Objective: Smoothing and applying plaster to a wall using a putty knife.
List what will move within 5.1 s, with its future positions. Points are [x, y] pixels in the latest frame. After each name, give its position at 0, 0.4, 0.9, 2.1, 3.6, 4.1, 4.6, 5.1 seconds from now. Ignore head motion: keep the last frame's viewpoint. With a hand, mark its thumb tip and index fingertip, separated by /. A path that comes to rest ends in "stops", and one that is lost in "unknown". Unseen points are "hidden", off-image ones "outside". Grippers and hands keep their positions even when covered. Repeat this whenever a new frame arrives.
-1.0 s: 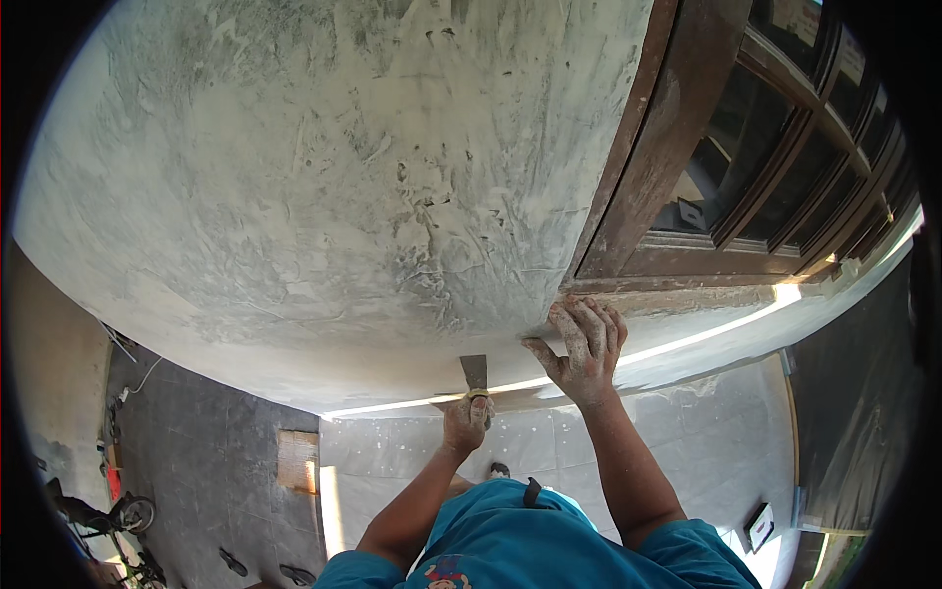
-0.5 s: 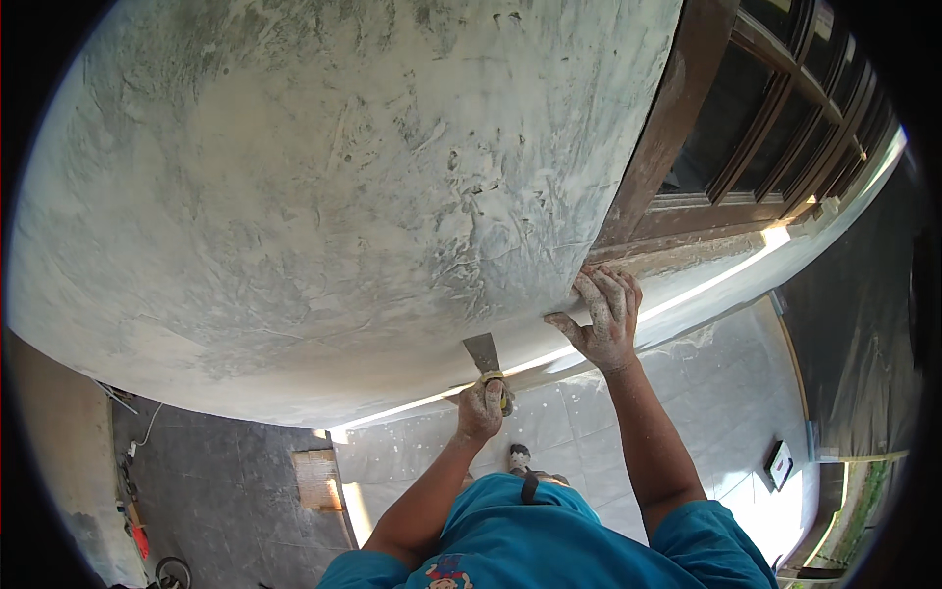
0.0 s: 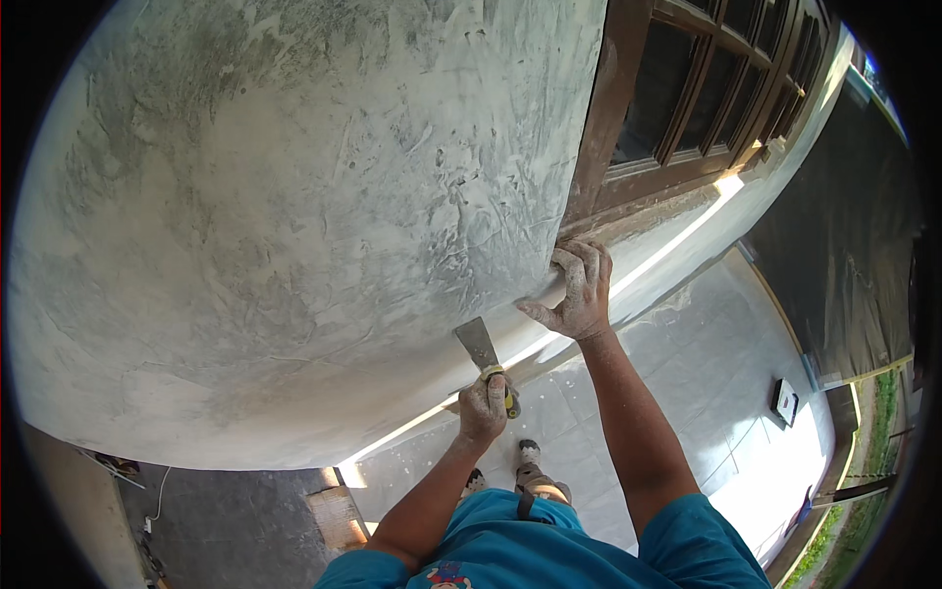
putty knife with yellow and black handle: [487, 361] [485, 365] [486, 353] [447, 377] [484, 361] [492, 335] [503, 295] [498, 286]
left hand: [499, 376]/[505, 388] [489, 376]/[493, 386] [497, 370]/[500, 376] [387, 403]/[391, 387] [383, 398]/[387, 387] [405, 399]/[407, 367] [462, 314]/[447, 263] [447, 303]/[420, 263]
right hand: [515, 302]/[552, 254] [510, 302]/[552, 251] [512, 305]/[554, 253] [429, 392]/[424, 401] [472, 370]/[464, 387] [467, 354]/[469, 365] [484, 341]/[500, 336] [499, 343]/[526, 342]

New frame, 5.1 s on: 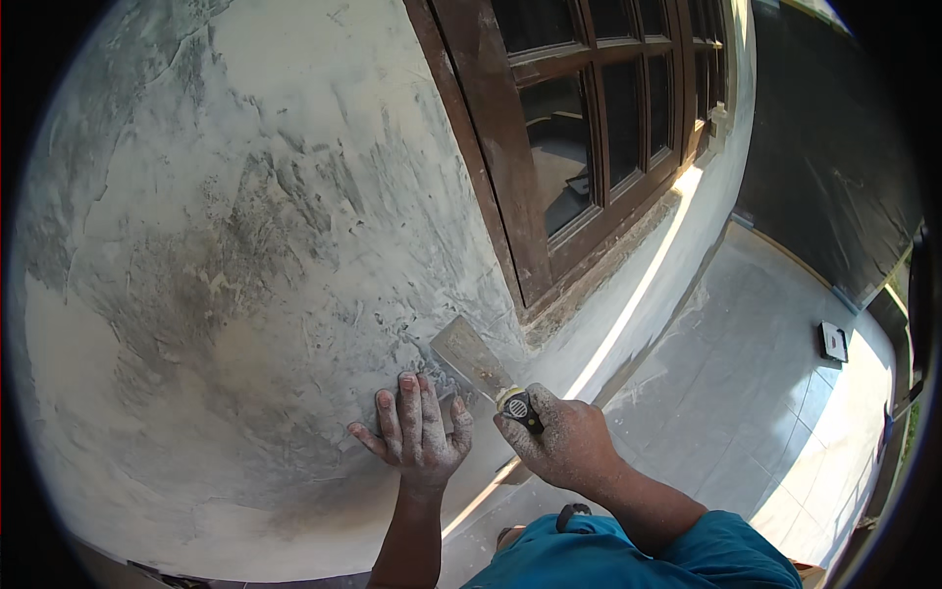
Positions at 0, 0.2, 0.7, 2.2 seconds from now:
putty knife with yellow and black handle: [490, 378] [481, 369] [489, 368] [471, 381]
left hand: [453, 404]/[420, 379] [449, 409]/[415, 383] [444, 407]/[416, 380] [437, 420]/[417, 392]
right hand: [503, 426]/[530, 416] [493, 423]/[518, 414] [488, 418]/[512, 411] [469, 431]/[497, 424]

